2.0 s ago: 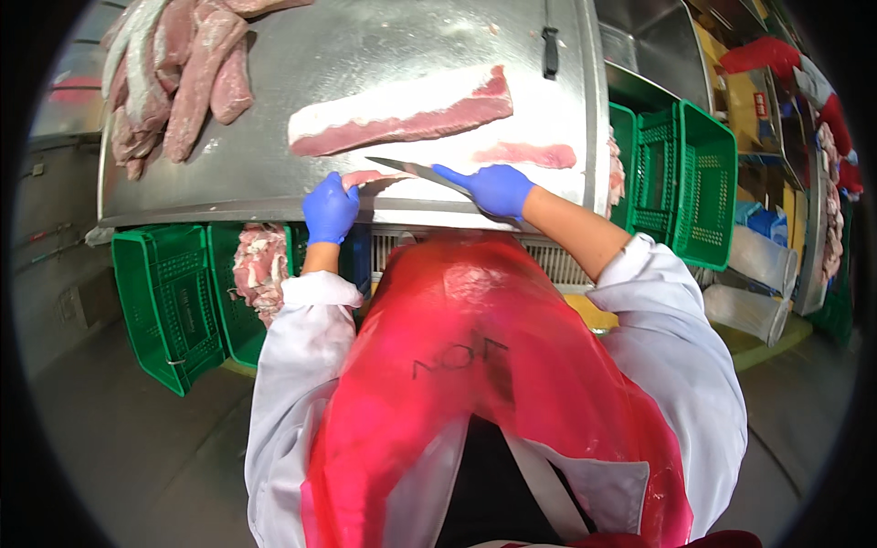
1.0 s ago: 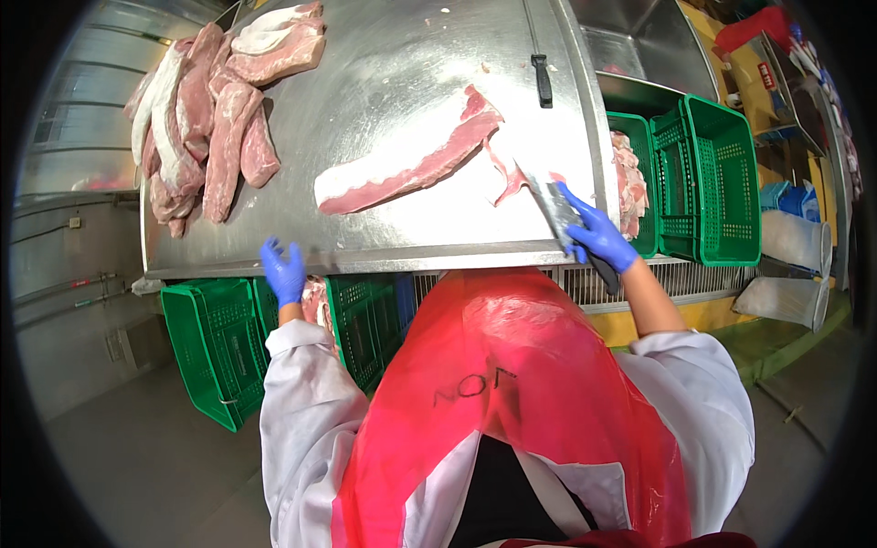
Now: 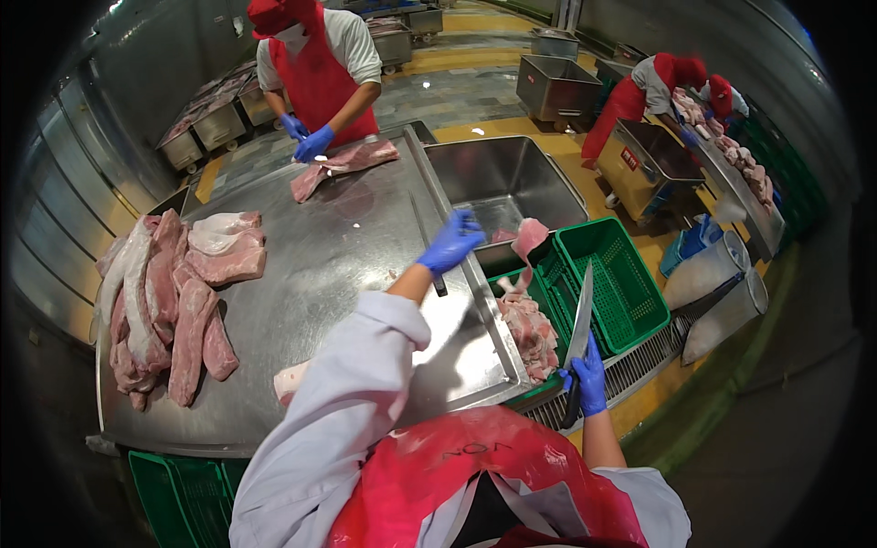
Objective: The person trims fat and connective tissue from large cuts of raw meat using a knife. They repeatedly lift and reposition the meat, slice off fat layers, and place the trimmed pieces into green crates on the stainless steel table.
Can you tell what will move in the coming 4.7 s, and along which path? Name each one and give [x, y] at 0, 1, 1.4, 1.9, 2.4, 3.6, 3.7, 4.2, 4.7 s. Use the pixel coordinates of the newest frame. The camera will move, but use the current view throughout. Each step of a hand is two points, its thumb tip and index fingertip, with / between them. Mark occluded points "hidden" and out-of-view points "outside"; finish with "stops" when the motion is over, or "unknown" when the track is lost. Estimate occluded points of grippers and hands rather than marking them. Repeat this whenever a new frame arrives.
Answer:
large knife with black handle: [578, 342] [412, 316] [411, 321] [411, 333] [412, 370] [393, 335] [386, 315] [394, 366] [377, 376]
long pink pork loin with a white fat edge: [290, 384] [354, 345] [354, 350] [353, 351] [354, 355] [367, 348] [368, 344] [363, 343] [358, 343]
left hand: [476, 234]/[471, 226] [355, 333]/[354, 328] [349, 336]/[350, 330] [351, 333]/[352, 328] [350, 328]/[350, 325] [376, 307]/[369, 313] [377, 301]/[371, 308] [368, 293]/[367, 297] [367, 286]/[367, 288]
right hand: [573, 360]/[587, 331] [411, 331]/[416, 298] [411, 333]/[411, 300] [413, 346]/[413, 313] [414, 384]/[415, 347] [401, 347]/[394, 312] [393, 330]/[388, 297] [396, 371]/[387, 338] [378, 375]/[370, 344]

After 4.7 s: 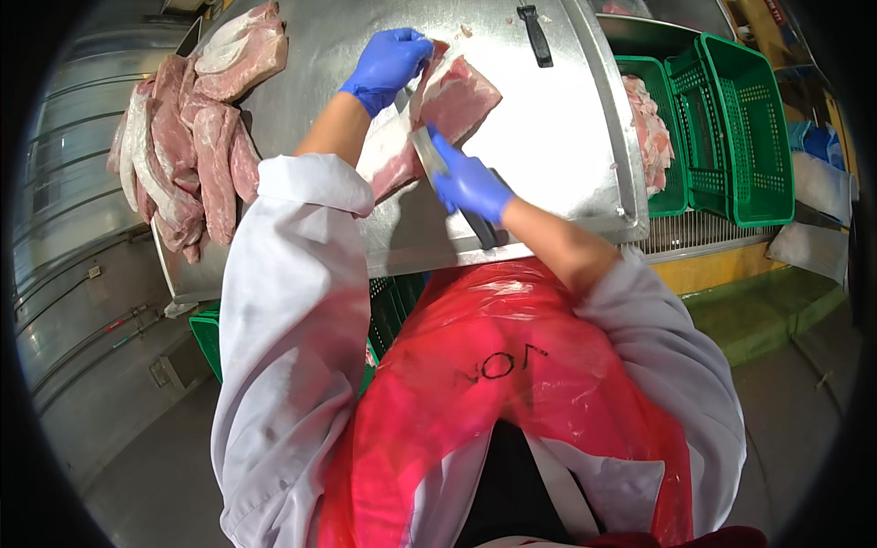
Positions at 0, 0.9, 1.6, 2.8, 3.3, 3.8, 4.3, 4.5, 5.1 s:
large knife with black handle: [444, 178] [389, 202] [362, 215] [562, 246] [645, 219] [533, 153] [520, 193] [499, 169] [527, 159]
long pink pork loin with a white fat edge: [414, 134] [393, 153] [328, 199] [375, 166] [382, 122] [375, 118] stops
long strip of fat and meat with a wide end: [425, 75] [332, 145] [215, 235] [353, 127] [488, 143] [469, 186] [471, 190] [476, 186] [420, 169]
left hand: [428, 49]/[429, 52] [338, 57]/[353, 69] [158, 135]/[176, 123] [197, 171]/[206, 163] [470, 125]/[460, 105] [474, 169]/[476, 182] [473, 195]/[469, 204] [486, 197]/[481, 207] [398, 189]/[398, 196]
right hand: [445, 178]/[436, 130] [388, 202]/[391, 154] [365, 222]/[358, 182] [588, 284]/[574, 235] [645, 243]/[650, 195] [552, 171]/[540, 147] [551, 214]/[531, 187] [533, 191]/[512, 163] [553, 181]/[534, 150]

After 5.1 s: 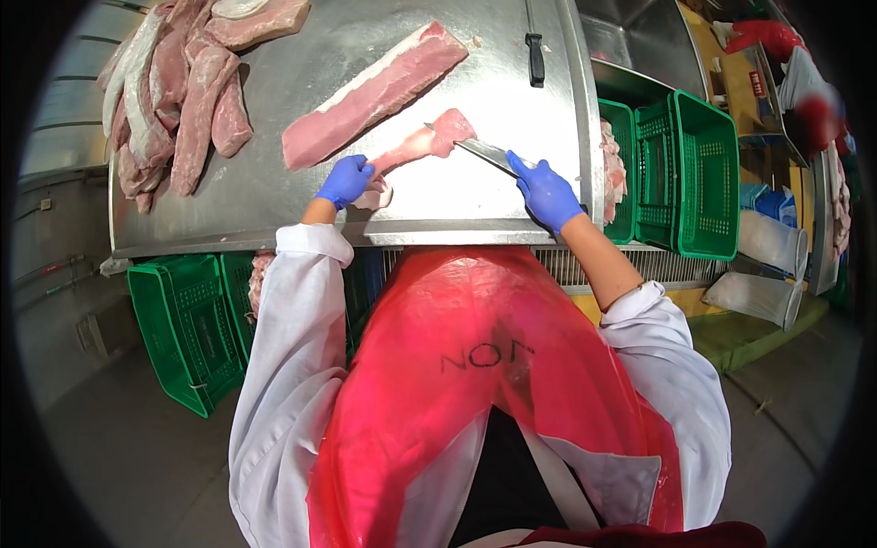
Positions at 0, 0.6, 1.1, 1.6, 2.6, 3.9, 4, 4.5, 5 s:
large knife with black handle: [502, 160] [489, 126] [528, 143] [517, 192] [533, 202] [523, 137] [488, 115] [502, 86] [526, 119]
long pink pork loin with a white fat edge: [375, 96] [375, 96] [375, 96] [375, 96] [375, 96] [375, 96] [375, 96] [375, 95] [423, 97]
long strip of fat and meat with a wide end: [397, 155] [409, 154] [339, 60] [405, 167] [488, 57] [307, 193] [265, 240] hidden hidden
small flat pink meat trimming: hidden [461, 104] [501, 113] [477, 160] [564, 134] hidden hidden hidden hidden
left hand: [373, 168]/[372, 175] [404, 171]/[406, 177] [327, 65]/[331, 30] [436, 187]/[426, 164] [481, 8]/outside [307, 191]/[303, 194] [269, 245]/[261, 237] [340, 106]/[328, 91] [448, 44]/[442, 45]
right hand: [521, 183]/[509, 154] [506, 148]/[499, 120] [541, 157]/[534, 132] [531, 206]/[520, 180] [542, 187]/[526, 198] [528, 157]/[518, 153] [495, 137]/[487, 128] [493, 99]/[513, 75] [514, 136]/[539, 111]

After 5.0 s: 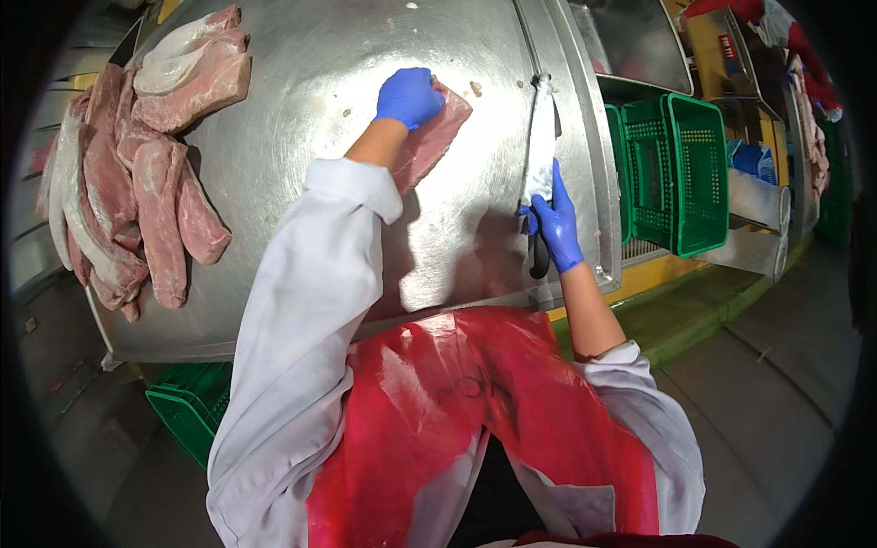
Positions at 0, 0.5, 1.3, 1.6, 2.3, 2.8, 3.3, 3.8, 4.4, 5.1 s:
large knife with black handle: [541, 175] [455, 105] [429, 145] [409, 149] [369, 191] [336, 252] [431, 127] [462, 139] [465, 147] [429, 183]
long pink pork loin with a white fat edge: [415, 151] [398, 158] [383, 157] [376, 164] [369, 188] [358, 193] [358, 193] [400, 222] [420, 212] [420, 212]
long strip of fat and sinew: hidden hidden [423, 87] [408, 90] [365, 135] [166, 355] [289, 388] hidden hidden hidden
left hand: [441, 92]/[431, 90] [429, 94]/[416, 98] [442, 68]/[431, 70] [424, 53]/[421, 57] [408, 31]/[405, 40] [126, 375]/[104, 330] [246, 394]/[230, 385] [386, 243]/[372, 241] [410, 145]/[410, 150] [397, 142]/[398, 143]
right hand: [533, 199]/[553, 163] [459, 128]/[462, 83] [423, 142]/[431, 101] [405, 161]/[412, 114] [375, 213]/[378, 161] [344, 270]/[333, 221] [425, 136]/[445, 91] [459, 156]/[472, 105] [465, 165]/[476, 113] [425, 195]/[428, 149]

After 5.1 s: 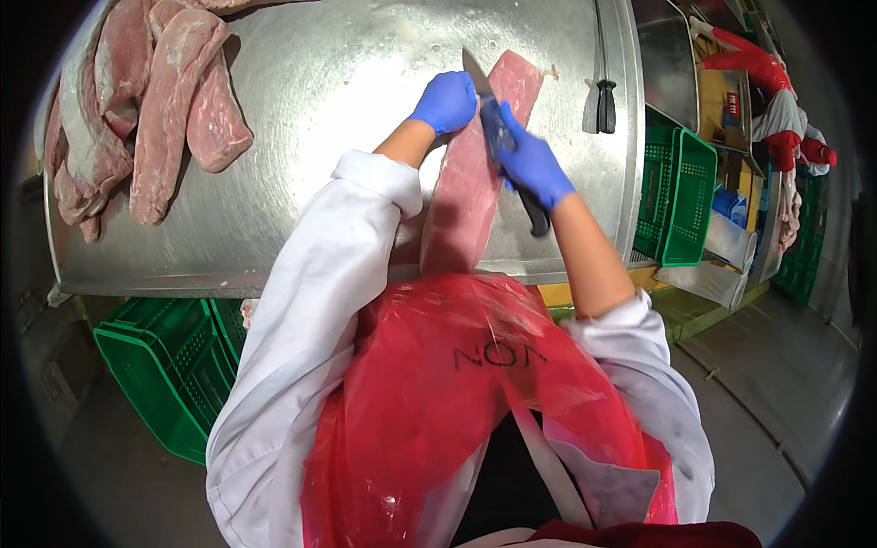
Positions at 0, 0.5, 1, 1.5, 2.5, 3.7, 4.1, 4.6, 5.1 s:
large knife with black handle: [502, 137] [499, 195] [549, 170] [611, 214] [475, 136] [616, 249] [618, 262] [622, 240] [591, 193]
long pink pork loin with a white fat edge: [473, 164] [469, 165] [471, 168] [471, 168] [473, 168] [509, 109] [511, 144] [749, 81] hidden
left hand: [473, 92]/[469, 94] [474, 77]/[469, 81] [436, 85]/[433, 87] [387, 142]/[385, 120] [482, 223]/[457, 190] [492, 120]/[470, 72] [470, 127]/[467, 113] [671, 26]/outside [202, 110]/[163, 109]
right hand: [498, 146]/[506, 106] [504, 205]/[495, 157] [548, 196]/[562, 144] [610, 251]/[628, 199] [501, 161]/[477, 118] [610, 272]/[629, 241] [612, 284]/[628, 255] [614, 250]/[633, 219] [588, 224]/[606, 184]

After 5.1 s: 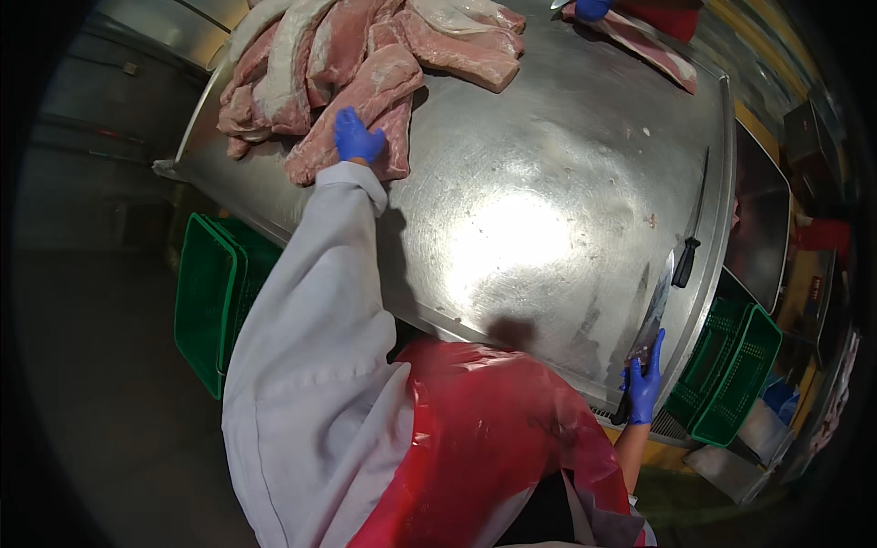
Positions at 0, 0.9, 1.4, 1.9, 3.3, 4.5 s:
large knife with black handle: [647, 336] [602, 321] [630, 331] [646, 342] [584, 197] [560, 261]
thick pork loin with a full fat cap: [356, 115] [376, 145] [426, 223] [466, 247] [521, 231] [527, 242]
left hand: [378, 129]/[350, 108] [400, 165]/[393, 141] [398, 182]/[341, 182] [443, 212]/[394, 186] [543, 166]/[549, 133] [538, 197]/[538, 160]
right hand: [634, 363]/[662, 331] [593, 346]/[620, 313] [621, 353]/[647, 322] [636, 362]/[659, 333] [580, 208]/[596, 177] [560, 260]/[571, 222]

